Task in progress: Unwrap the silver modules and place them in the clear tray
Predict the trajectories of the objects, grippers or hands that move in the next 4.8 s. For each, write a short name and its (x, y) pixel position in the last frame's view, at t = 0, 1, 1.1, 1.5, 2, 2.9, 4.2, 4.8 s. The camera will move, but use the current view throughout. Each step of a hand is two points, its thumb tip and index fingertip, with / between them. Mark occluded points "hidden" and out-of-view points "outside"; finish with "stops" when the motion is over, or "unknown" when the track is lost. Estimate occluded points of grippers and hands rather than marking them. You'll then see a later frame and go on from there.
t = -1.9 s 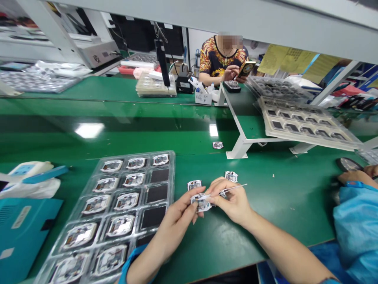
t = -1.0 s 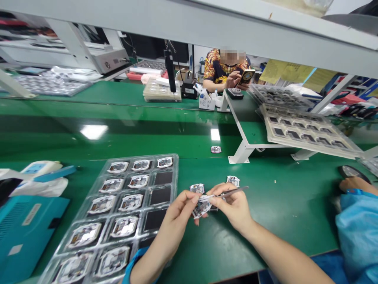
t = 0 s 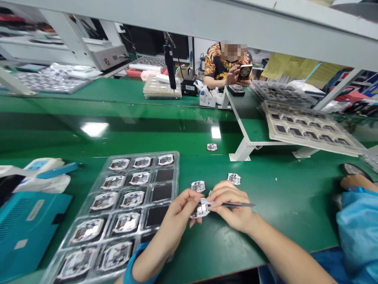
metal tweezers: (232, 204) (227, 194) (227, 193) (228, 193) (230, 191) (231, 203) (231, 198) (238, 189)
silver module: (201, 208) (201, 207) (202, 208) (203, 205) (200, 204) hidden (162, 174) (162, 174)
silver module: (212, 147) (212, 147) (212, 147) (212, 147) (212, 147) (212, 147) (204, 192) (206, 199)
left hand: (204, 194)/(203, 202) (206, 195)/(205, 202) (206, 195)/(205, 202) (207, 198)/(207, 199) (204, 197)/(204, 198) (188, 150)/(185, 150) (206, 197)/(209, 185) (209, 198)/(209, 189)
right hand: (211, 207)/(211, 210) (210, 202)/(214, 201) (211, 200)/(215, 200) (211, 198)/(214, 199) (214, 197)/(217, 195) (213, 207)/(217, 208) (214, 198)/(216, 201) (217, 194)/(221, 194)

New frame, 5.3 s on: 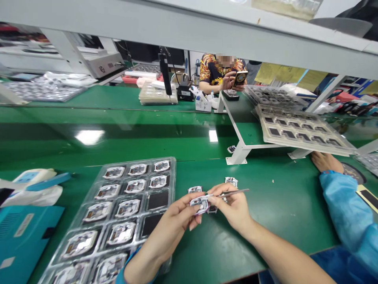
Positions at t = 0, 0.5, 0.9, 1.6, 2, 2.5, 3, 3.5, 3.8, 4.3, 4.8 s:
left hand: (205, 203)/(205, 196) (203, 197)/(206, 195) (205, 203)/(203, 194) (208, 207)/(206, 196) (208, 207)/(206, 196) (203, 200)/(202, 196) (201, 199)/(202, 197) (200, 197)/(203, 197) (201, 198)/(204, 198) (201, 202)/(204, 197) (201, 202)/(203, 197)

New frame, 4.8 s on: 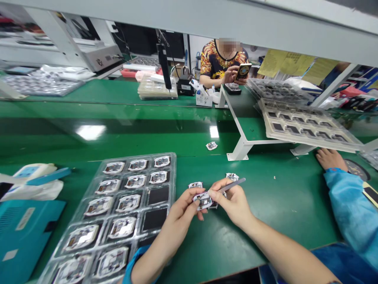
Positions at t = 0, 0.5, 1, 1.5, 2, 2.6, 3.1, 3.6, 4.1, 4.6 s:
metal tweezers: (228, 186) (227, 191) (228, 189) (228, 187) (228, 187) (228, 188) (228, 189) (224, 194) (230, 205) (224, 194)
silver module: (203, 200) (203, 200) (204, 200) (203, 201) (202, 201) (204, 203) (198, 203) (198, 209) stops
left hand: (201, 198)/(204, 193) (203, 198)/(205, 192) (204, 201)/(205, 194) (203, 202)/(206, 193) (201, 202)/(205, 193) (202, 201)/(205, 195) (198, 192)/(200, 194) (201, 193)/(202, 201) stops
right hand: (209, 192)/(212, 192) (208, 195)/(211, 195) (209, 194)/(212, 193) (209, 194)/(213, 193) (209, 195)/(213, 193) (209, 196)/(213, 195) (211, 194)/(214, 190) (208, 201)/(211, 199) (208, 208)/(208, 212) (208, 200)/(210, 201)

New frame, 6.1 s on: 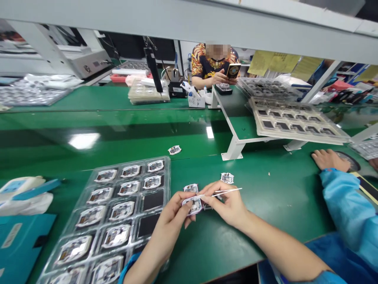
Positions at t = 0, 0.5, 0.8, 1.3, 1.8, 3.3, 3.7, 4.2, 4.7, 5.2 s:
metal tweezers: (218, 193) (218, 203) (225, 192) (225, 205) (226, 203) (218, 192) (217, 192) (214, 197) (217, 194) (217, 188)
silver module: (193, 205) (191, 207) (191, 208) (152, 199) stops
silver module: (174, 150) (174, 150) (174, 150) (174, 150) (169, 147) (175, 207) (182, 206) (182, 209) (182, 206) (185, 206)
left hand: (195, 199)/(195, 198) (195, 198)/(193, 201) (202, 215)/(196, 198) (154, 201)/(155, 194) (173, 149)/(165, 148) (193, 202)/(194, 197) (194, 202)/(195, 198) (193, 198)/(193, 201) (195, 202)/(193, 198) (195, 206)/(194, 199)
right hand: (202, 199)/(204, 198) (201, 205)/(202, 207) (208, 195)/(210, 194) (207, 208)/(209, 208) (208, 206)/(209, 208) (200, 198)/(204, 198) (201, 198)/(204, 197) (199, 202)/(202, 202) (200, 200)/(205, 198) (200, 196)/(206, 194)

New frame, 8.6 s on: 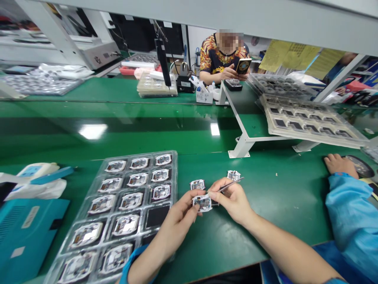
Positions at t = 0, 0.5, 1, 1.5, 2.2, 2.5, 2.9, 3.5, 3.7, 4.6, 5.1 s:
metal tweezers: (226, 186) (226, 187) (226, 187) (226, 188) (227, 201) (229, 209) (226, 195) (223, 195) (222, 199) (222, 198) (229, 193)
silver module: (202, 203) (202, 203) (202, 204) (198, 202) (197, 206) (197, 209) (198, 208) (198, 209) (198, 209) (198, 206) (181, 212)
left hand: (200, 203)/(205, 195) (199, 203)/(204, 195) (201, 202)/(204, 194) (198, 192)/(199, 195) (199, 193)/(197, 200) (201, 194)/(198, 202) (201, 195)/(200, 204) (201, 196)/(199, 204) (202, 197)/(200, 203) (200, 200)/(200, 199) (187, 217)/(183, 207)
right hand: (208, 195)/(212, 192) (207, 196)/(211, 194) (207, 196)/(210, 194) (210, 193)/(211, 190) (208, 204)/(210, 206) (207, 210)/(205, 214) (207, 200)/(210, 203) (207, 201)/(210, 202) (207, 203)/(208, 205) (207, 202)/(209, 202) (213, 200)/(215, 198)

